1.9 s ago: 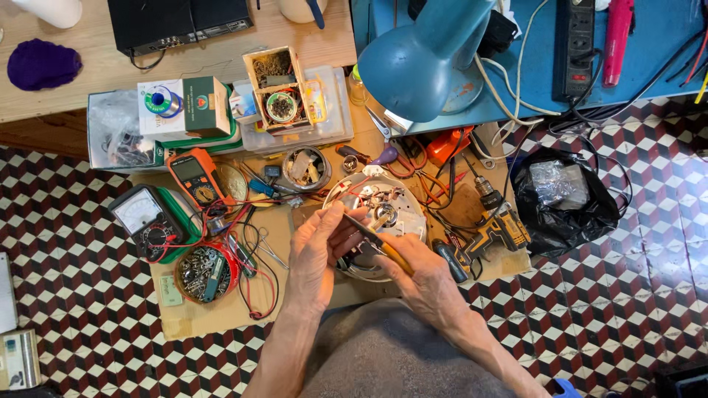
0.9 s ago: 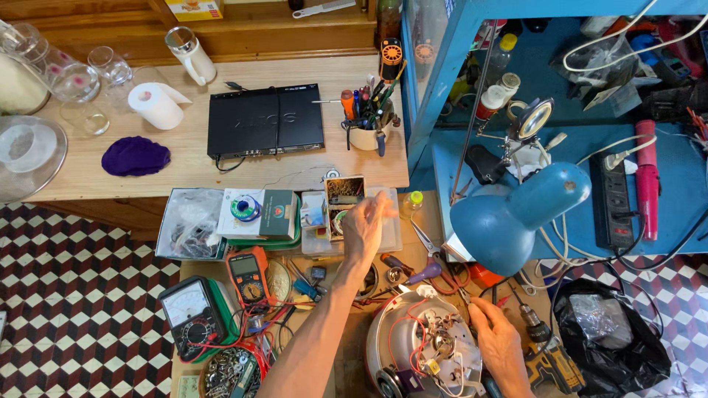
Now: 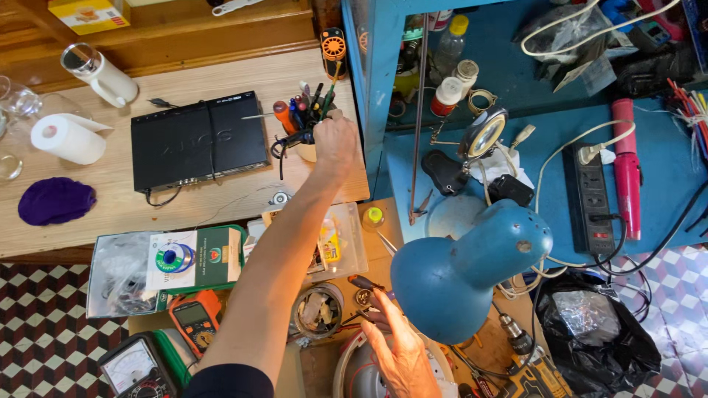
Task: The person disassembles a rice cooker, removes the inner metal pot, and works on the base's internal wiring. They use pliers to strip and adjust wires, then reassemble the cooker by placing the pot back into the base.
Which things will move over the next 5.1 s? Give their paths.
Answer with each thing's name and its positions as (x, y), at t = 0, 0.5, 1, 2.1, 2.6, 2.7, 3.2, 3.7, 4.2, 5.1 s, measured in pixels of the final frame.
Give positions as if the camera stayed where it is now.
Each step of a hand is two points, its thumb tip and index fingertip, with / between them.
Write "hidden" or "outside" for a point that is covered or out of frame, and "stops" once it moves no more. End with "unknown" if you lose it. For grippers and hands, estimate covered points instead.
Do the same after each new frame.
red and black long-nose pliers: (329, 105) (344, 127) outside (474, 380) (472, 374) (472, 375) (471, 368) (473, 371) (472, 364) (463, 363)
left hand: (346, 133)/(345, 126) (338, 127)/(329, 122) outside outside/(441, 382) (457, 396)/(441, 365) stops
right hand: (367, 327)/(379, 293) (376, 344)/(378, 319) outside (493, 394)/(484, 375) (489, 388)/(490, 370) (489, 386)/(488, 368) (487, 379)/(483, 360) (486, 382)/(481, 362) (486, 372)/(482, 353) (494, 354)/(459, 345)

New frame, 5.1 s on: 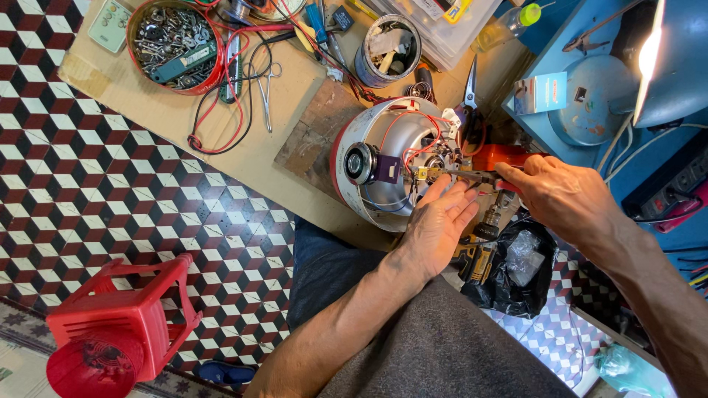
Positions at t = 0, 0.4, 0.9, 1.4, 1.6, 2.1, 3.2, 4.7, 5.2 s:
rice cooker body with exposed wiring: (393, 164) (392, 163) (392, 162) (405, 168) (405, 168) (411, 168) (402, 148) stops
red and black long-nose pliers: (487, 178) (485, 174) (484, 173) (496, 200) (477, 220) (464, 212) (470, 197) stops
left hand: (459, 192)/(452, 173) (457, 192)/(453, 173) (453, 191)/(447, 175) (427, 224)/(436, 205) (344, 178)/(333, 152) (372, 133)/(365, 113) (417, 74)/(410, 76) stops
right hand: (530, 189)/(500, 163) (529, 186)/(502, 158) (528, 182)/(495, 156) (500, 221)/(500, 219) (480, 238)/(477, 235) (465, 229)/(459, 242) (476, 208)/(461, 212) (477, 211)/(459, 219) (476, 209)/(463, 222)

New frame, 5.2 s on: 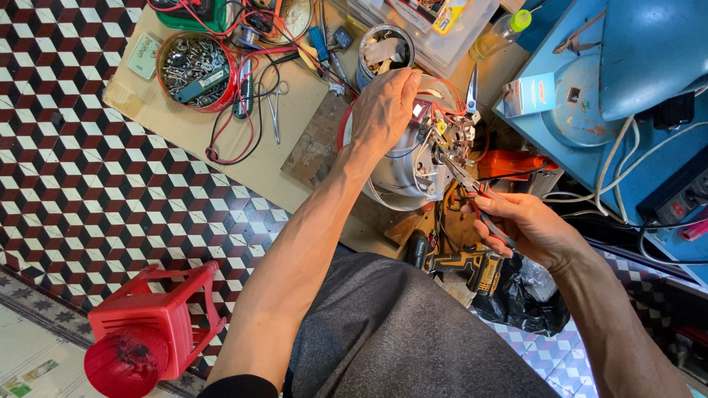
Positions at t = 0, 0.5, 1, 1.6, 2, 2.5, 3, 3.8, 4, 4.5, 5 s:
red and black long-nose pliers: (473, 187) (480, 183) (491, 196) (459, 210) (451, 199) (449, 195) (447, 194) (452, 193) (453, 193) (453, 189) (444, 184)
left hand: (417, 75)/(414, 79) (418, 77)/(413, 82) (414, 80)/(415, 75) (405, 85)/(410, 67) (395, 89)/(401, 70) (396, 94)/(401, 74) (393, 92)/(398, 72) (394, 95)/(399, 75) stops
right hand: (480, 198)/(469, 212) (482, 197)/(489, 216) (494, 209)/(488, 226) (460, 225)/(450, 239) (452, 208)/(442, 220) (450, 207)/(443, 221) (450, 208)/(445, 224) (455, 204)/(454, 227) (455, 204)/(458, 228) (455, 201)/(464, 220) (468, 204)/(483, 203)

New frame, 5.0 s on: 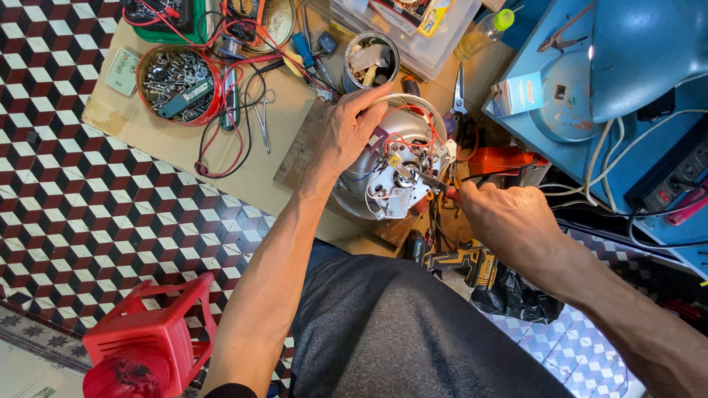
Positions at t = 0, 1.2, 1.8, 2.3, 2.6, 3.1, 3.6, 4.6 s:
rice cooker body with exposed wiring: (391, 157) (410, 154) (403, 148) (405, 150) (404, 150) (394, 157) stops
red and black long-nose pliers: (440, 186) (458, 217) (452, 185) (458, 187) (462, 184) (452, 183) stops
left hand: (383, 104)/(387, 82) (396, 90)/(393, 76) (397, 97)/(400, 82) (400, 103)/(402, 87) (398, 105)/(400, 88) (397, 114)/(397, 97) stops
right hand: (465, 205)/(481, 203) (458, 235)/(448, 238) (450, 198)/(442, 213) (459, 200)/(453, 218) (462, 197)/(459, 219) (455, 201)/(460, 212) (453, 202)/(466, 212) (455, 202)/(470, 220)

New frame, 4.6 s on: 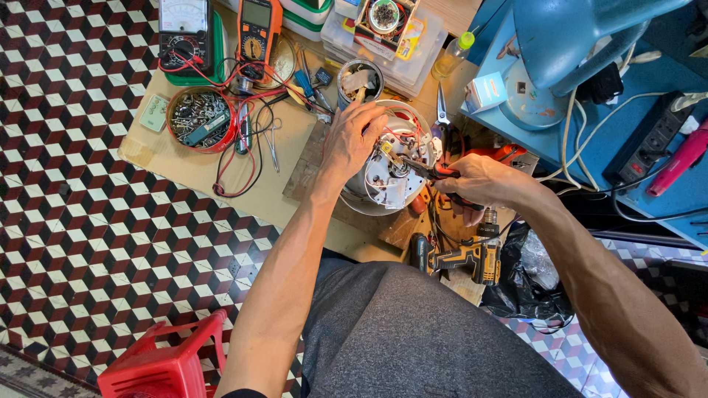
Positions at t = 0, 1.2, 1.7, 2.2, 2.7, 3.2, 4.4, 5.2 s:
red and black long-nose pliers: (434, 172) (436, 171) (434, 172) (437, 173) (436, 174) (434, 174) (433, 163) (429, 190)
right hand: (437, 184)/(453, 200) (441, 184)/(449, 194) (439, 184)/(453, 199) (440, 182)/(449, 198) (440, 184)/(448, 197) (438, 184)/(449, 200) (440, 175)/(458, 188) (432, 203)/(426, 212)

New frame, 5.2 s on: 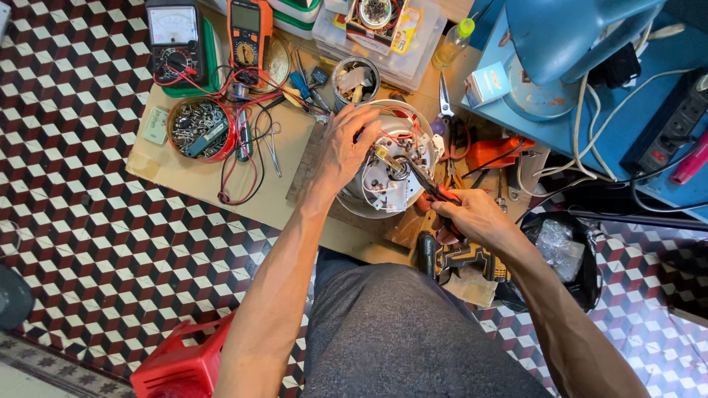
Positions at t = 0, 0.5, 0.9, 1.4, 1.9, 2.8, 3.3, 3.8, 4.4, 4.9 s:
rice cooker body with exposed wiring: (383, 159) (382, 162) (383, 164) (381, 165) (379, 166) (379, 167) (377, 167) (382, 166) (382, 174) (376, 169)
red and black long-nose pliers: (433, 189) (434, 186) (439, 182) (439, 180) (436, 179) (432, 175) (425, 171) (448, 225) (427, 231) (394, 229)
right hand: (436, 203)/(431, 211) (439, 200)/(435, 213) (445, 195)/(448, 206) (444, 195)/(447, 203) (443, 195)/(460, 212) (439, 188)/(468, 203) (453, 180)/(464, 192) (450, 241)/(442, 253) (422, 241)/(412, 245) (388, 239)/(382, 248)

